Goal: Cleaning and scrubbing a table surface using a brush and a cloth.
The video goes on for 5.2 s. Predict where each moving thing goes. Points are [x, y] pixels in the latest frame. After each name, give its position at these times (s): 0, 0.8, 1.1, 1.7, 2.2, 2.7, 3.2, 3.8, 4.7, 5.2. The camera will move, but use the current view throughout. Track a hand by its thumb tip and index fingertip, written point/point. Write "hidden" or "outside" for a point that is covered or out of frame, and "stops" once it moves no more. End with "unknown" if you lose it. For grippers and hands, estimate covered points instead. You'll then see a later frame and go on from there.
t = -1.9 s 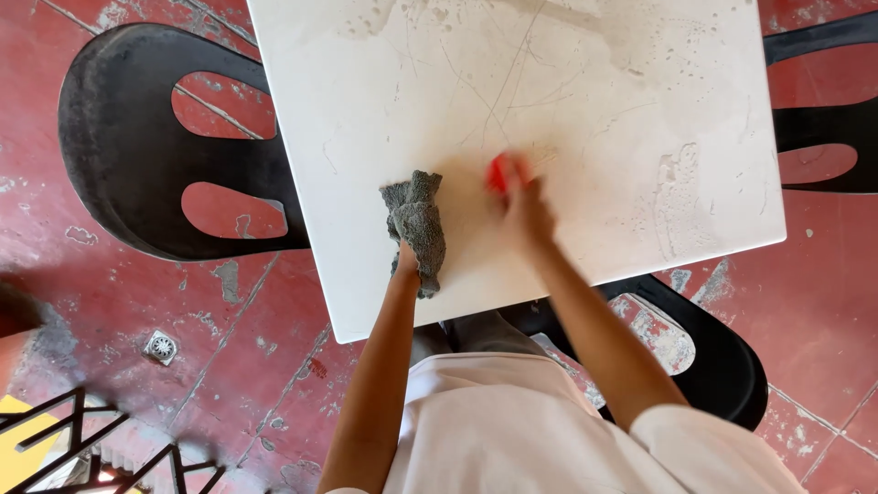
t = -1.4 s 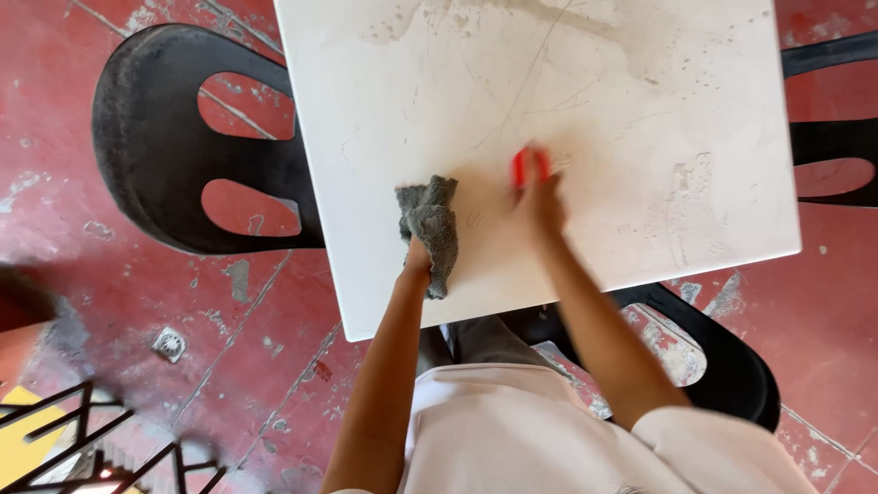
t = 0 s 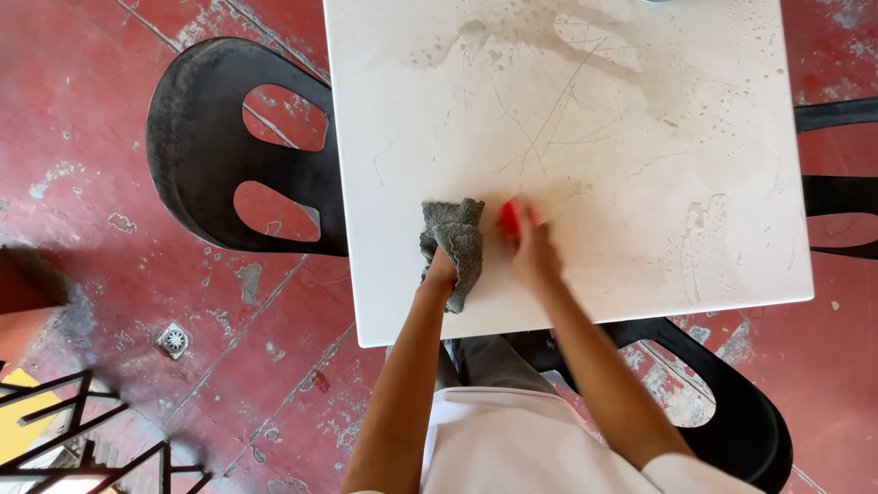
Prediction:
red scrub brush: [517, 221] [544, 209] [498, 243] [570, 181] [517, 217] [487, 200] [140, 160] outside outside outside
gray cleaning cloth: [453, 246] [458, 245] [450, 244] [445, 237] [427, 243] [375, 236] [92, 153] outside outside outside
left hand: [477, 233]/[472, 211] [490, 243]/[479, 218] [477, 241]/[468, 220] [467, 237]/[462, 221] [451, 246]/[445, 222] [396, 239]/[383, 207] [127, 148]/[110, 110] outside outside outside
right hand: [509, 241]/[524, 195] [521, 233]/[541, 186] [529, 213]/[544, 174] [538, 202]/[560, 173] [540, 205]/[565, 173] [454, 231]/[466, 189] [126, 155]/[154, 111] outside outside outside

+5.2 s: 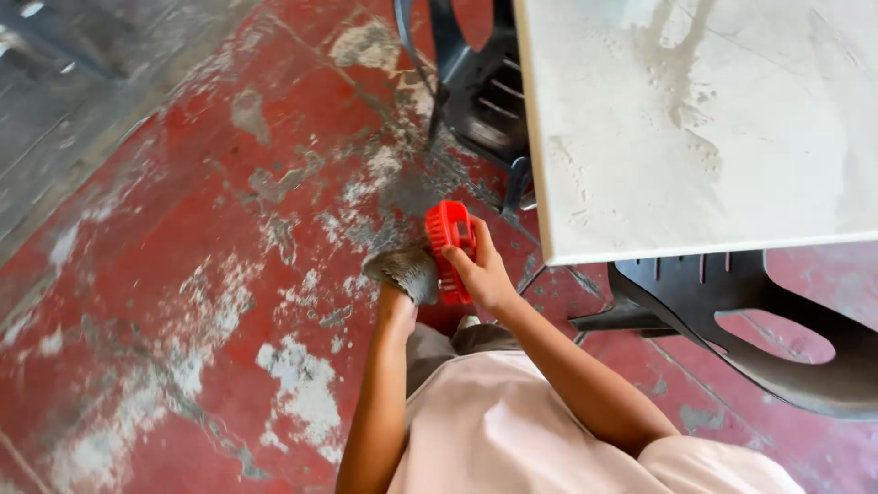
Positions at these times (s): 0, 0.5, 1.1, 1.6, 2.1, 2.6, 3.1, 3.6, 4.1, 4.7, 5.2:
red scrub brush: [451, 250] [540, 62] outside outside [700, 53] [664, 50] [625, 48] [663, 61] [622, 48] [623, 45] [636, 47]
gray cleaning cloth: [403, 272] [498, 63] outside outside outside outside stops
left hand: [412, 258]/[425, 251] [494, 57]/[519, 57] outside outside [604, 4]/outside [607, 15]/outside stops
right hand: [449, 252]/[457, 222] [536, 47]/[563, 47] outside outside [685, 46]/[722, 61] [653, 40]/[684, 55] [615, 48]/[648, 55] [638, 52]/[669, 58] [605, 50]/[640, 44] [601, 46]/[637, 49] [619, 42]/[650, 50]

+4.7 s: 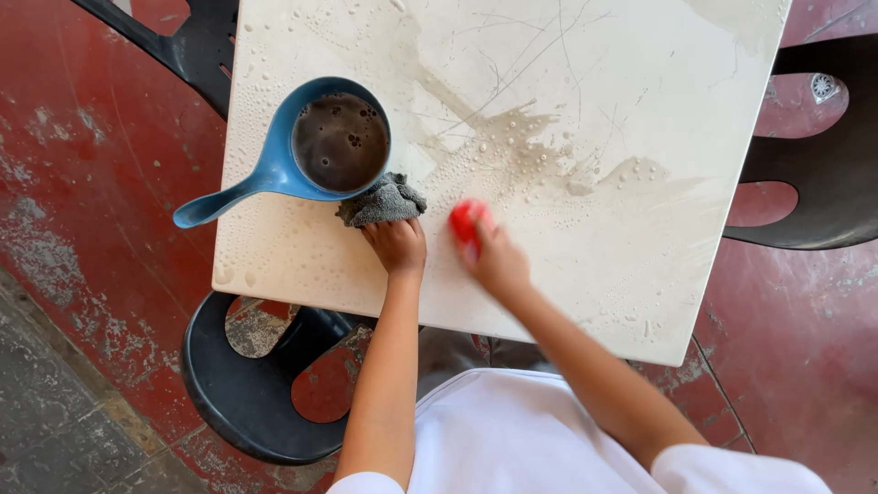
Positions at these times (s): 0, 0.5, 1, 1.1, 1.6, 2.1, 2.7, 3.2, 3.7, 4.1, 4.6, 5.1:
red scrub brush: [469, 225] [476, 211] [571, 206] [518, 234] [565, 243] [541, 212] [511, 254] [519, 279] [564, 316] [510, 323] [485, 323] [455, 287]
gray cleaning cloth: [383, 202] [383, 203] [390, 208] [398, 212] [423, 215] [443, 217] [445, 232] [453, 235] [453, 236] [454, 237] [449, 240] [321, 239]
left hand: [408, 210]/[392, 194] [409, 209]/[392, 192] [417, 217]/[402, 199] [426, 223]/[411, 206] [454, 228]/[438, 210] [477, 235]/[459, 214] [472, 258]/[462, 236] [477, 261]/[466, 236] [475, 261]/[465, 236] [471, 264]/[464, 238] [465, 271]/[460, 243] [345, 260]/[324, 243]
right hand: [463, 251]/[480, 212] [465, 230]/[483, 193] [536, 219]/[564, 191] [502, 247]/[529, 216] [550, 261]/[573, 226] [528, 229]/[550, 192] [493, 271]/[521, 240] [501, 295]/[534, 266] [545, 325]/[578, 302] [500, 338]/[529, 310] [470, 344]/[497, 306] [443, 301]/[465, 270]

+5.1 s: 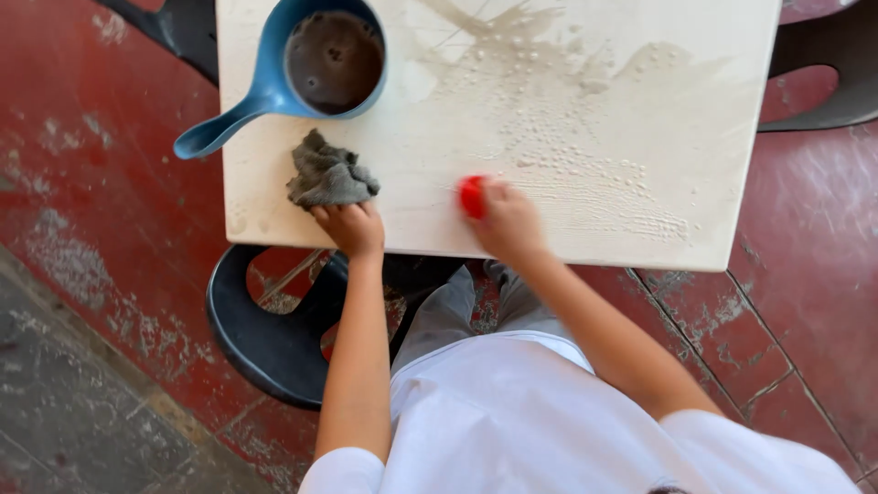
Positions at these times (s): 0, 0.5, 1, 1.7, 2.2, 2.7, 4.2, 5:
red scrub brush: [476, 199] [452, 193] [400, 213] [383, 130] [394, 159] [420, 115] [408, 309] [64, 411]
gray cleaning cloth: [331, 173] [330, 174] [331, 174] [336, 173] [334, 175] [332, 171] [331, 328] [13, 418]
left hand: [358, 195]/[334, 177] [364, 192]/[339, 175] [367, 198]/[343, 181] [368, 197]/[344, 182] [368, 195]/[346, 178] [370, 193]/[345, 178] [328, 319]/[310, 291] outside
right hand: [464, 216]/[484, 179] [438, 200]/[450, 172] [397, 229]/[407, 190] [370, 147]/[380, 103] [382, 176]/[388, 134] [407, 129]/[421, 94] [393, 311]/[392, 270] [31, 414]/[49, 371]

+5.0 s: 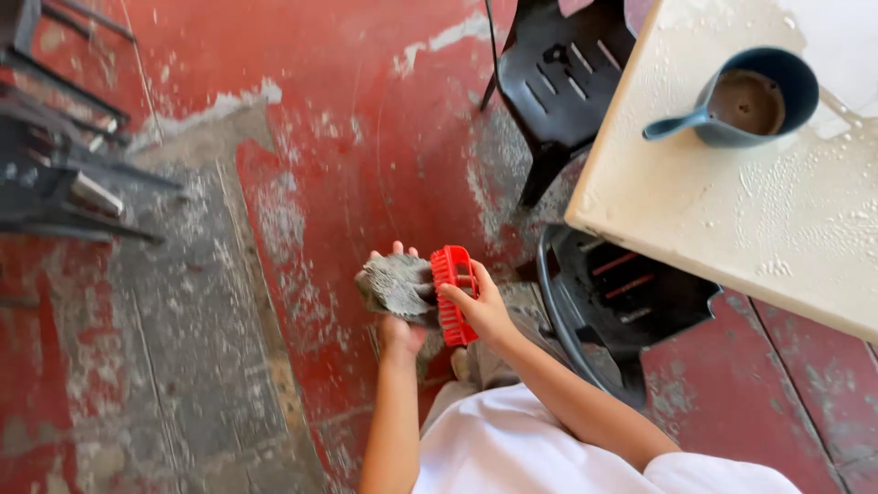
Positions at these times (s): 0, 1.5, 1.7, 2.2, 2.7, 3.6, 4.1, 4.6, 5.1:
red scrub brush: [456, 294] [746, 116] [753, 148] outside outside outside outside outside outside
gray cleaning cloth: [399, 287] [710, 85] [731, 103] outside outside outside stops
left hand: [376, 271]/[391, 242] [722, 78]/[722, 88] [747, 99]/[746, 112] outside outside outside outside outside outside
right hand: [444, 283]/[451, 258] [779, 98]/[764, 124] [787, 126]/[788, 164] outside outside outside outside outside outside

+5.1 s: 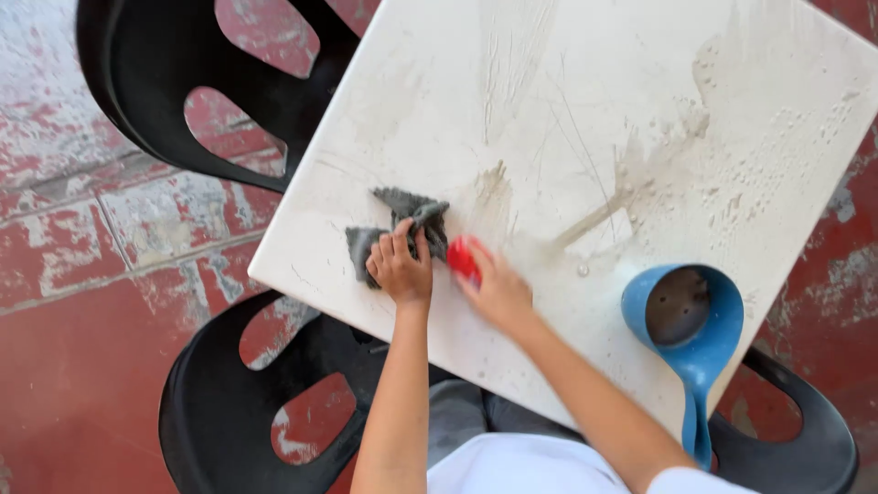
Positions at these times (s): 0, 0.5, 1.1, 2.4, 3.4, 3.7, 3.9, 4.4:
red scrub brush: [466, 261] [479, 203] [457, 263] [476, 231] [464, 232] [484, 198] [453, 285] [458, 276]
right hand: [456, 287]/[466, 245] [468, 218]/[487, 178] [445, 281]/[457, 239] [463, 248]/[483, 210] [455, 249]/[476, 208] [466, 223]/[490, 185] [443, 309]/[459, 262] [450, 299]/[463, 253]

